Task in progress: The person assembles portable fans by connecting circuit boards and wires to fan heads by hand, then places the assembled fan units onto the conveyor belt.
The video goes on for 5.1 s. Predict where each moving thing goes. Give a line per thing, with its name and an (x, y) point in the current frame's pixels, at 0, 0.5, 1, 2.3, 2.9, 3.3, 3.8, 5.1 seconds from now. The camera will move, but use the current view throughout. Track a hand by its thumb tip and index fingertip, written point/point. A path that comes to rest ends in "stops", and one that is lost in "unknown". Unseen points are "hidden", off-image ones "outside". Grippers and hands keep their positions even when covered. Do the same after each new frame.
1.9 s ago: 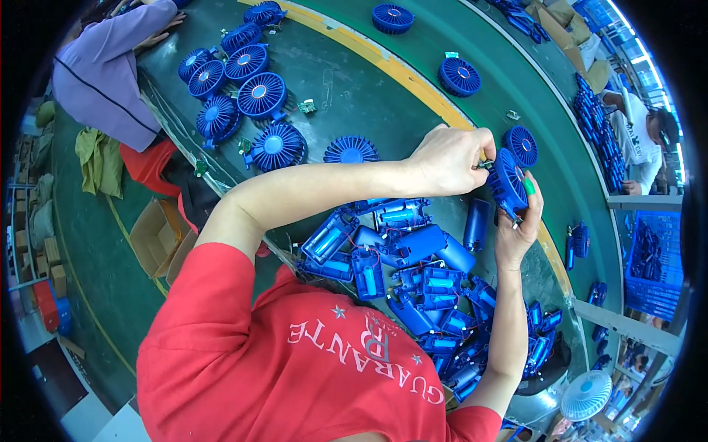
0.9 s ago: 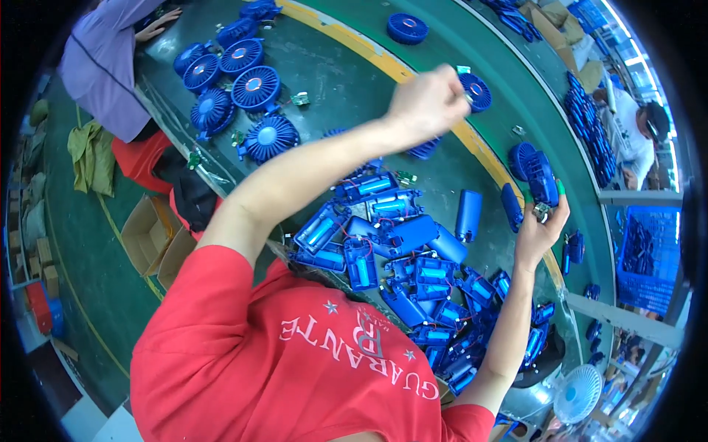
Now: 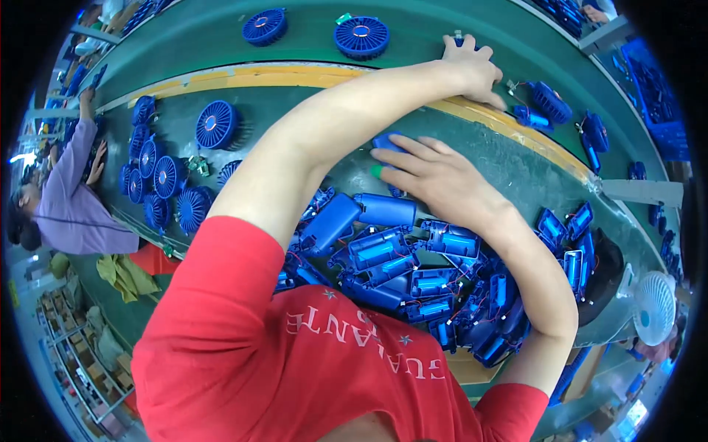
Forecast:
blue round fan head: (460, 45) (402, 27) (427, 31) (477, 97) (522, 95) stops
blue fan battery casing: (387, 146) (479, 141) (481, 150) (492, 171) (530, 123) stops
blue round fan head: (362, 36) (362, 36) (362, 36) (362, 36) (451, 55) (443, 42) (438, 59) (473, 97)
blue fan battery casing: (451, 240) (451, 240) (451, 240) (451, 240) (451, 240) (450, 230) (469, 153) (488, 163)
left hand: (504, 109)/(499, 87) (435, 69)/(450, 60) (436, 80)/(449, 62) (477, 135)/(480, 125) (458, 108)/(469, 52) (417, 61)/(420, 37) (460, 91)/(459, 89) (480, 123)/(493, 126)
right hand: (432, 191)/(409, 176) (498, 165)/(494, 138) (488, 151)/(482, 134) (492, 135)/(481, 137) (548, 129)/(556, 113) (460, 202)/(453, 186) (491, 138)/(484, 128) (505, 136)/(493, 131)

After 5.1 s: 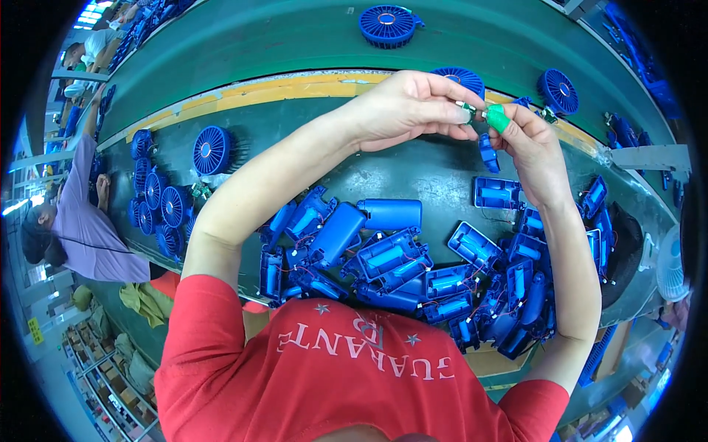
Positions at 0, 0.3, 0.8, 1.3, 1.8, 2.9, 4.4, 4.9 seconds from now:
blue round fan head: (458, 84) (457, 84) (460, 87) (469, 89) hidden (604, 124) stops
blue fan battery casing: (488, 152) (480, 156) (479, 160) (487, 162) (508, 146) (582, 98) (582, 98) hidden
blue round fan head: (387, 24) (387, 24) (387, 24) (387, 24) (387, 24) (359, 35) (411, 86) (403, 64)
blue fan battery casing: (498, 193) (498, 193) (498, 193) (498, 193) (498, 193) (503, 148) (483, 180) (470, 137)
left hand: (467, 112)/(484, 113) (466, 122)/(481, 108) (468, 123)/(480, 111) (479, 125)/(486, 115) (505, 115)/(502, 110) (416, 67)/(422, 51) (441, 150)/(451, 134) (460, 121)/(457, 103)
right hand: (500, 122)/(486, 118) (494, 124)/(479, 122) (494, 129)/(480, 128) (505, 130)/(490, 132) (519, 114)/(506, 113) (520, 175)/(512, 145) (463, 153)/(456, 153) (527, 158)/(522, 129)

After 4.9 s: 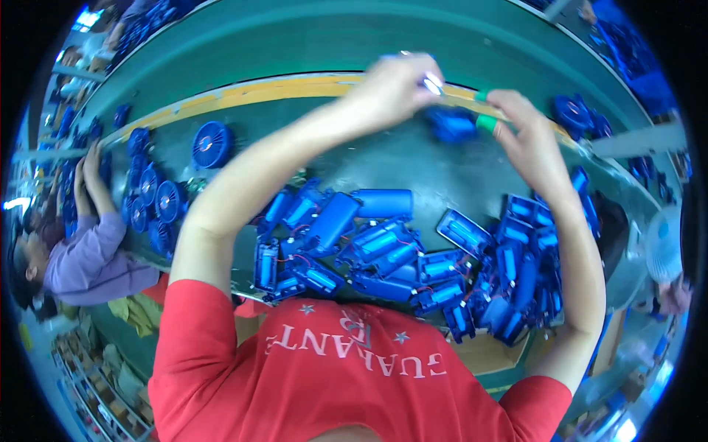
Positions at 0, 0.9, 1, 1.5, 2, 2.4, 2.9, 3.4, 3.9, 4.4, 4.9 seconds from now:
blue fan battery casing: (451, 125) (392, 74) stops
blue round fan head: (211, 145) (211, 145) (211, 145) (211, 145) (211, 145) (211, 145) (201, 156) (201, 164) (204, 183) (217, 211) (210, 220)
blue fan battery casing: hidden hidden hidden (384, 123) (384, 123) (384, 123) (297, 133) (235, 139) (230, 139) (241, 206) (235, 214)
pile of blue battery casings: (509, 271) (537, 267) (534, 258) (449, 202) (360, 228) (324, 246) stops
left hand: (442, 102)/(439, 88) (474, 352)/(494, 345) (471, 342)/(490, 335) (376, 278)/(390, 246) (291, 310)/(308, 272) (232, 300)/(226, 267) (154, 216)/(154, 205) (123, 200)/(128, 179) (120, 231)/(127, 212) (135, 245)/(142, 228) (140, 242)/(146, 228)
right hand: (501, 128)/(495, 105) (534, 314)/(559, 291) (532, 302)/(556, 280) (463, 252)/(486, 214) (351, 164)/(344, 128) (328, 114)/(322, 108) (216, 146)/(217, 139) (137, 189)/(147, 183) (161, 186)/(166, 185) (148, 239)/(158, 235) (146, 241)/(158, 242)

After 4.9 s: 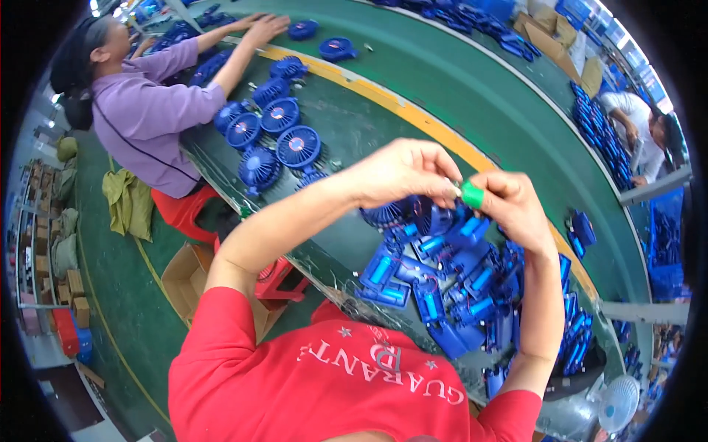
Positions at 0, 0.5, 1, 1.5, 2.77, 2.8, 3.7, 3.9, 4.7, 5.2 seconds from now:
blue round fan head: (423, 212) (423, 215) (430, 193) (457, 173) (560, 217) stops
blue fan battery casing: (470, 230) (461, 220) (469, 179) (473, 144) (539, 179) stops
blue fan battery casing: hidden hidden hidden hidden (482, 171) (482, 171) (475, 180) (461, 188) (445, 192) (459, 189)
left hand: (452, 193)/(458, 188) (461, 194)/(462, 183) (457, 155)/(454, 146) (455, 206)/(456, 169) (440, 200)/(438, 190) (440, 201)/(438, 191) (429, 196)/(422, 192) (414, 188)/(406, 185) (394, 187)/(383, 186) (402, 191)/(389, 190)
right hand: (471, 202)/(468, 210) (475, 205)/(477, 199) (494, 154)/(486, 161) (495, 134)/(482, 131) (521, 157)/(513, 149) (519, 158)/(511, 150) (498, 176)/(493, 167) (477, 185)/(472, 175) (456, 197)/(453, 186) (470, 192)/(469, 181)

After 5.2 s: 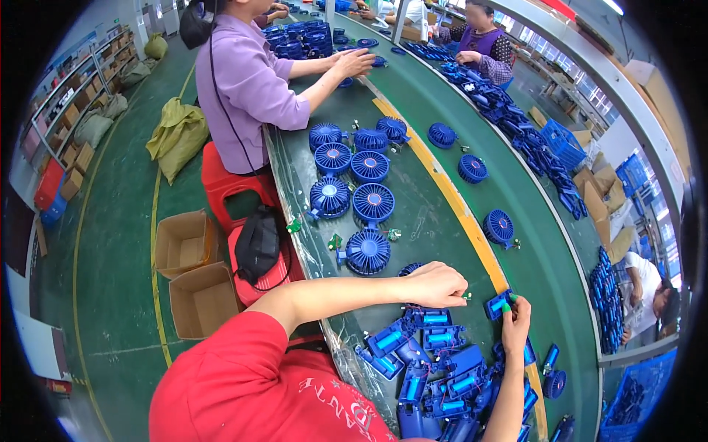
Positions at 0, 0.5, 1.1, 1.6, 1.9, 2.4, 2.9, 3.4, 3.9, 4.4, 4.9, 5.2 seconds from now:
blue round fan head: (499, 228) (499, 228) (499, 228) (531, 252) (529, 257) (527, 314) (530, 357) (534, 364) (538, 367) (538, 374) (538, 377) (547, 372)
blue fan battery casing: (499, 305) (510, 299) (535, 305) (535, 298) (532, 323) (526, 350) (521, 372) (530, 377) (531, 379) (534, 387) (534, 390) (527, 394)
left hand: (462, 287)/(451, 281) (475, 314)/(464, 306) (534, 298)/(544, 290) (530, 286)/(539, 282) (525, 285)/(530, 278) (539, 318)/(541, 309) (541, 353)/(544, 349) (542, 359)/(546, 356) (545, 361)/(547, 358) (546, 368)/(546, 363) (544, 373)/(545, 368) (547, 379)/(548, 375)
right hand: (506, 310)/(508, 302) (525, 308)/(527, 302) (540, 323)/(542, 314) (534, 326)/(533, 319) (546, 329)/(545, 321) (547, 346)/(543, 336) (541, 364)/(538, 357) (542, 371)/(548, 364) (545, 375)/(552, 370) (547, 383)/(554, 378) (546, 386)/(553, 381) (549, 384)/(545, 384)

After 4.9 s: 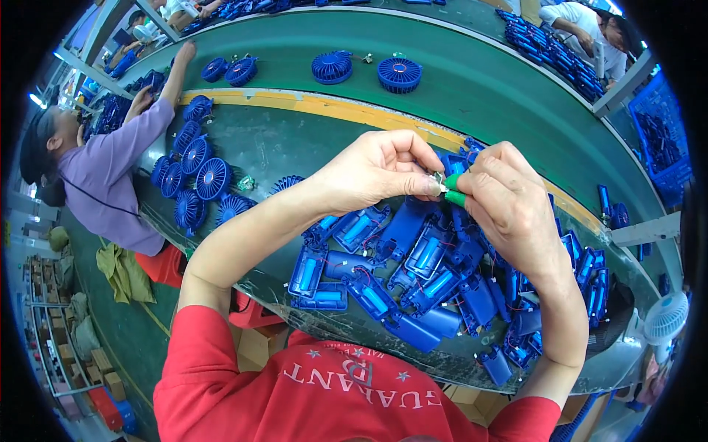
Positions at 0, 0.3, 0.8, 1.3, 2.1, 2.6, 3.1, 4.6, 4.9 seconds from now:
blue round fan head: (424, 207) (444, 183) (470, 150) (530, 95) stops
blue fan battery casing: (460, 222) (457, 236) (510, 138) (524, 116) stops
blue round fan head: (399, 74) (399, 74) (409, 73) (412, 73) (416, 150) (421, 190) (448, 175) (544, 101) (536, 87)
blue fan battery casing: hidden hidden hidden (488, 147) (474, 175) (472, 193) (486, 189) (530, 95) (524, 87)
blue round fan head: (332, 66) (332, 66) (332, 66) (332, 66) (332, 66) (332, 66) (332, 66) (431, 80) (414, 78)
left hand: (436, 190)/(440, 177) (444, 198)/(450, 187) (472, 97)/(472, 91) (460, 107)/(452, 87) (438, 140)/(448, 121) (461, 157)/(476, 146) (469, 156)/(488, 147) (474, 111)/(471, 98) (452, 106)/(459, 96)
right hand: (464, 207)/(464, 192) (464, 202)/(463, 204) (516, 102)/(511, 104) (513, 145)/(500, 124) (478, 141)/(472, 142) (480, 157)/(469, 152) (495, 157)/(483, 163) (553, 111)/(557, 93) (555, 131)/(558, 132)

